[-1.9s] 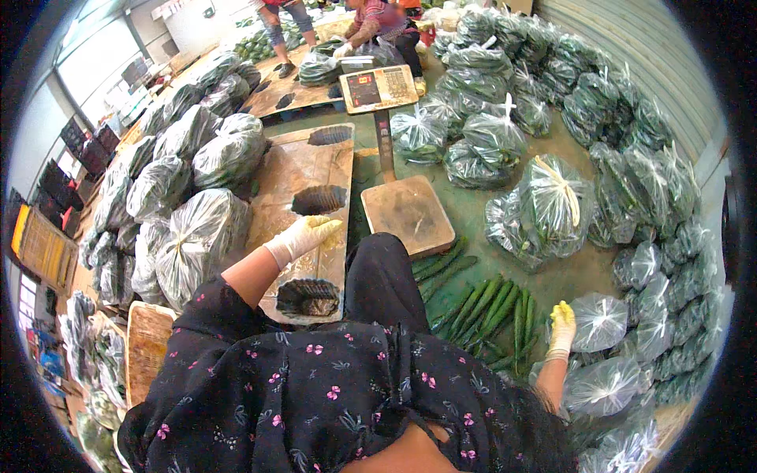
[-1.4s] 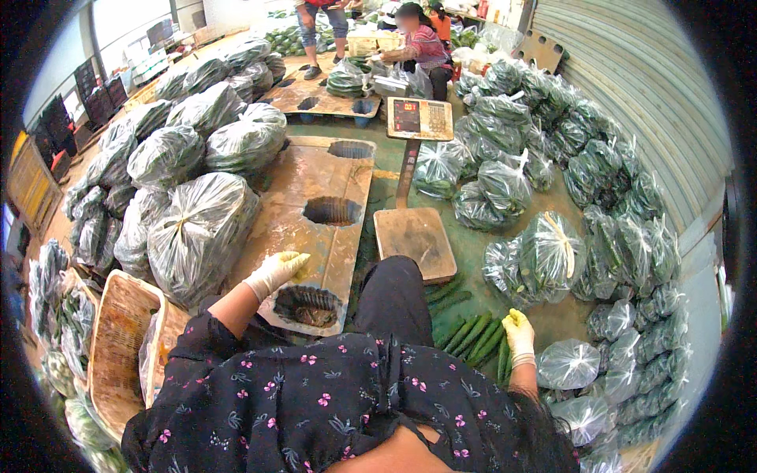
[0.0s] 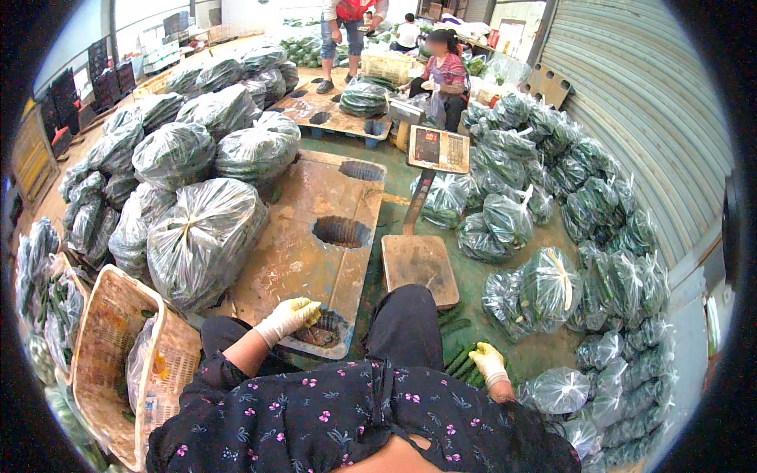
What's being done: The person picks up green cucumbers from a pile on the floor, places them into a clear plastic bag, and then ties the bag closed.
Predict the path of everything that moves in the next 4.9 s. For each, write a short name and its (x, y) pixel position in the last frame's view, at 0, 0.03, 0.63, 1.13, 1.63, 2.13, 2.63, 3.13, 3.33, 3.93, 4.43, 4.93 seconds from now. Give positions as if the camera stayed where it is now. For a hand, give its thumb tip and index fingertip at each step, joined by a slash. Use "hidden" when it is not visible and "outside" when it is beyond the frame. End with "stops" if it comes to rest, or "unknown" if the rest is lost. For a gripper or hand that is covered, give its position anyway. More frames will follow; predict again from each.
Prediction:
left hand: (318, 306)/(318, 313) (318, 305)/(318, 314) (320, 307)/(320, 316) (323, 315)/(325, 321) (325, 316)/(326, 324) (328, 313)/(329, 319) (311, 320)/(312, 329) (282, 291)/(284, 301) (223, 278)/(229, 285) (171, 277)/(182, 283) (302, 240)/(306, 247) (231, 231)/(232, 241)
right hand: (468, 353)/(478, 344) (468, 353)/(478, 344) (461, 355)/(469, 346) (453, 356)/(462, 347) (448, 358)/(457, 348) (445, 360)/(454, 353) (426, 393)/(429, 390) (427, 389)/(432, 385) (427, 385)/(431, 381) (432, 376)/(432, 380) (443, 389)/(438, 398) (443, 398)/(442, 394)

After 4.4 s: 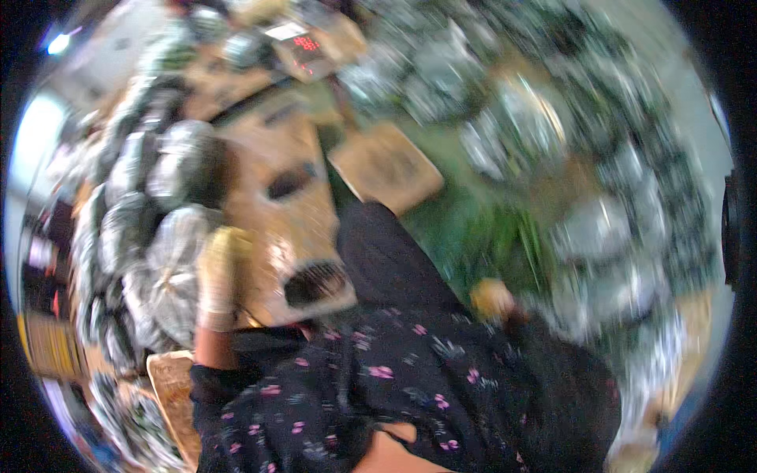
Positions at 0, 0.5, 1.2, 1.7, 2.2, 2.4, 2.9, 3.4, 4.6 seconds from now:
clear plastic bag: hidden hidden hidden hidden hidden hidden (317, 450) (327, 438) (228, 395)
left hand: (226, 239)/(239, 240) (184, 270)/(195, 273) (269, 399)/(280, 404) (294, 409)/(305, 410) (301, 399)/(311, 404) (319, 384)/(303, 386) (322, 403)/(326, 402) (319, 435)/(332, 428) (181, 418)/(185, 398)
right hand: (473, 284)/(472, 295) (479, 291)/(477, 287) (445, 182)/(443, 165) (300, 204)/(286, 194) (309, 205)/(296, 193) (305, 221)/(290, 208) (335, 207)/(320, 196) (327, 236)/(314, 223) (288, 299)/(274, 293)

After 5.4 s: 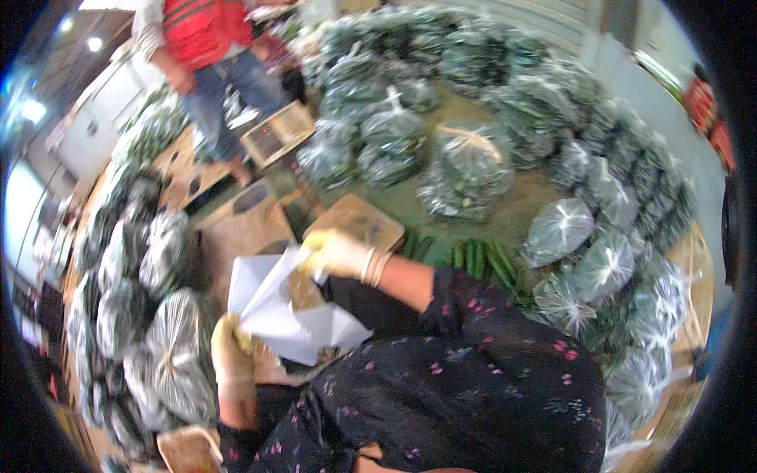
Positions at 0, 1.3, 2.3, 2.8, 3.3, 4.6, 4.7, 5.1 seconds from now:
clear plastic bag: (290, 310) (266, 336) (230, 325) (272, 248) (301, 249) (346, 214) (339, 215) (317, 237)
pair of green cucumbers: hidden hidden hidden hidden hidden (514, 291) (512, 293) (529, 284)
left hand: (234, 316)/(237, 331) (249, 329)/(265, 336) (185, 325)/(188, 329) (193, 332)/(186, 330) (237, 278)/(232, 275) (279, 201)/(286, 205) (268, 204)/(276, 211) (256, 214)/(268, 220)
right hand: (306, 263)/(307, 256) (282, 309)/(284, 304) (298, 270)/(273, 210) (284, 203)/(283, 195) (325, 181)/(306, 171) (497, 288)/(503, 279) (497, 291)/(503, 285) (516, 302)/(517, 307)

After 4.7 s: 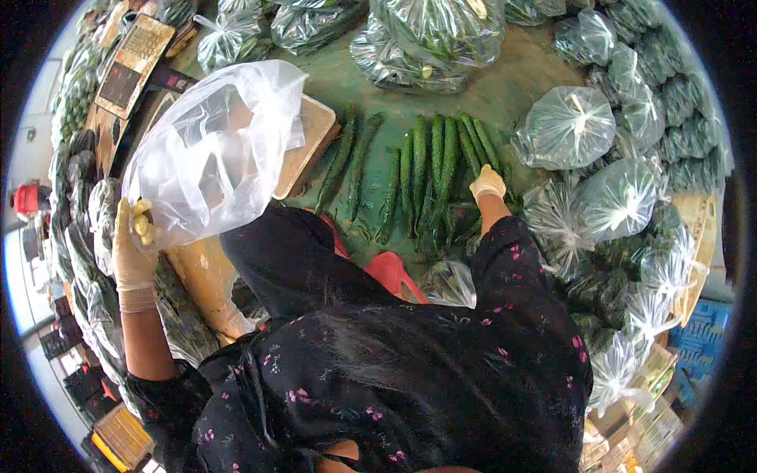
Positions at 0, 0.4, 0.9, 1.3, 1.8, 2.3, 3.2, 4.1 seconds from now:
clear plastic bag: (216, 154) (202, 192) (211, 182) (211, 177) (252, 161) (351, 189) (368, 196) (312, 181)
pair of green cucumbers: (497, 187) (520, 182) (511, 190) (504, 86) (299, 146) (334, 197) (346, 208) (308, 192)
green cucumber: hidden (485, 219) hidden hidden hidden (506, 158) (547, 124) (305, 185)
left hand: (122, 207)/(139, 199) (119, 225)/(136, 216) (145, 210)/(137, 189) (122, 165)/(149, 151) (142, 180)/(158, 177) (249, 172)/(270, 177) (258, 188)/(292, 161) (158, 164)/(221, 133)
right hand: (477, 184)/(486, 173) (501, 202)/(503, 208) (485, 204)/(493, 206) (461, 105)/(457, 66) (348, 149)/(332, 114) (489, 174)/(489, 167) (523, 158)/(510, 105) (495, 179)/(491, 190)

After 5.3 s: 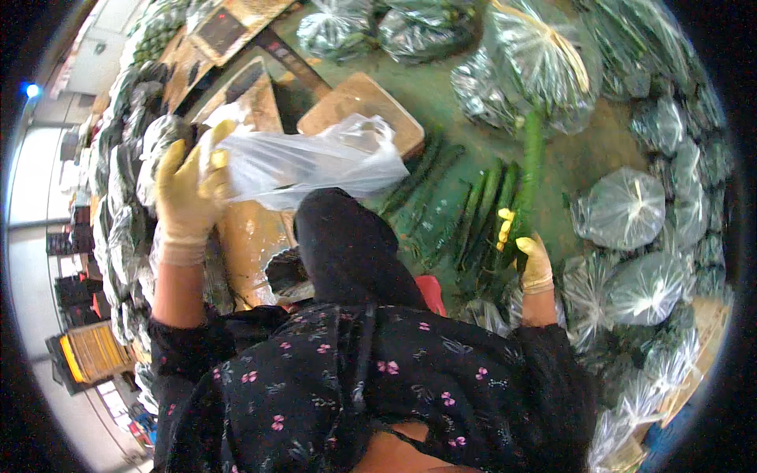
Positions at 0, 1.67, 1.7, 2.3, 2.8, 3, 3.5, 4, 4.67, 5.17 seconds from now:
clear plastic bag: (313, 163) (373, 136) (376, 136) (377, 134) (368, 132) (355, 134) (355, 132) (347, 129) (363, 138) (364, 139)
pair of green cucumbers: (302, 171) (353, 133) (353, 135) (342, 139) (332, 143) (324, 143) (306, 139) (339, 125) (342, 139) (338, 143)
green cucumber: hidden (359, 134) (360, 137) (347, 140) (336, 143) (332, 144) (338, 137) (345, 129) (350, 144) (345, 149)
pair of long green cucumbers: (529, 189) (369, 138) (368, 141) (357, 145) (347, 149) (346, 149) (326, 161) (354, 140) (358, 149) (354, 154)
slender green cucumber: hidden (534, 270) (534, 270) (509, 241) (507, 243) (515, 225) (328, 112) (348, 132) (364, 149) (361, 154)
left hand: (223, 161)/(221, 130) (284, 149)/(295, 145) (289, 148)/(299, 144) (280, 144)/(293, 142) (278, 149)/(295, 141) (289, 150)/(304, 138) (289, 158)/(298, 138) (282, 144)/(295, 132) (274, 153)/(292, 151) (278, 156)/(295, 154)
right hand: (520, 239)/(508, 212) (515, 244)/(504, 261) (512, 244)/(502, 262) (489, 242)/(494, 255) (490, 246)/(488, 243) (496, 231)/(497, 217) (327, 154)/(316, 130) (412, 136)/(405, 120) (473, 239)/(497, 243) (484, 251)/(495, 254)

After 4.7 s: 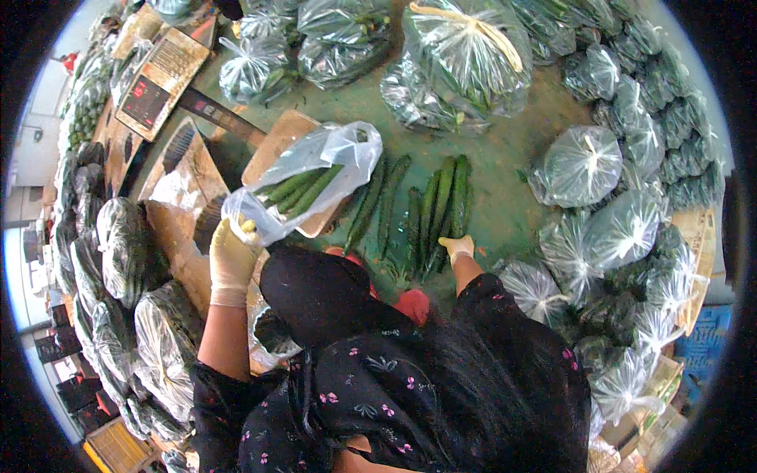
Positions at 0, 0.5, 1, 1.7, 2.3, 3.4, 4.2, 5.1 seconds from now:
clear plastic bag: (310, 181) (311, 181) (307, 180) (285, 189) (292, 195) (297, 182) (319, 175) (319, 180)
pair of green cucumbers: (290, 187) (286, 192) (284, 198) (276, 181) (260, 206) hidden (286, 186) (291, 188)
green cucumber: (298, 189) (295, 195) (292, 199) (288, 186) (273, 208) hidden (296, 189) (300, 193)
pair of long green cucumbers: (307, 192) (305, 197) (301, 201) (297, 192) (283, 210) hidden (306, 192) (309, 196)
slender green cucumber: (315, 192) (312, 197) (305, 203) (300, 199) (293, 209) hidden (310, 195) (311, 197)
thick green cucumber: (460, 201) (465, 207) (433, 130) (373, 87) (431, 191) hidden (448, 201) (448, 201)
tapered green cucumber: (454, 225) (461, 222) (417, 172) (350, 136) (267, 184) (333, 166) (315, 194) (316, 196)
left hand: (227, 221)/(244, 213) (231, 222)/(247, 215) (242, 224)/(253, 213) (245, 218)/(235, 211) (263, 218)/(281, 228) (259, 216)/(257, 220) (246, 218)/(252, 204) (256, 223)/(267, 219)
right hand: (443, 241)/(467, 236) (457, 248)/(469, 247) (429, 221)/(418, 194) (353, 131)/(337, 104) (420, 248)/(422, 237) (285, 207)/(273, 195) (440, 222)/(454, 211) (427, 243)/(446, 239)

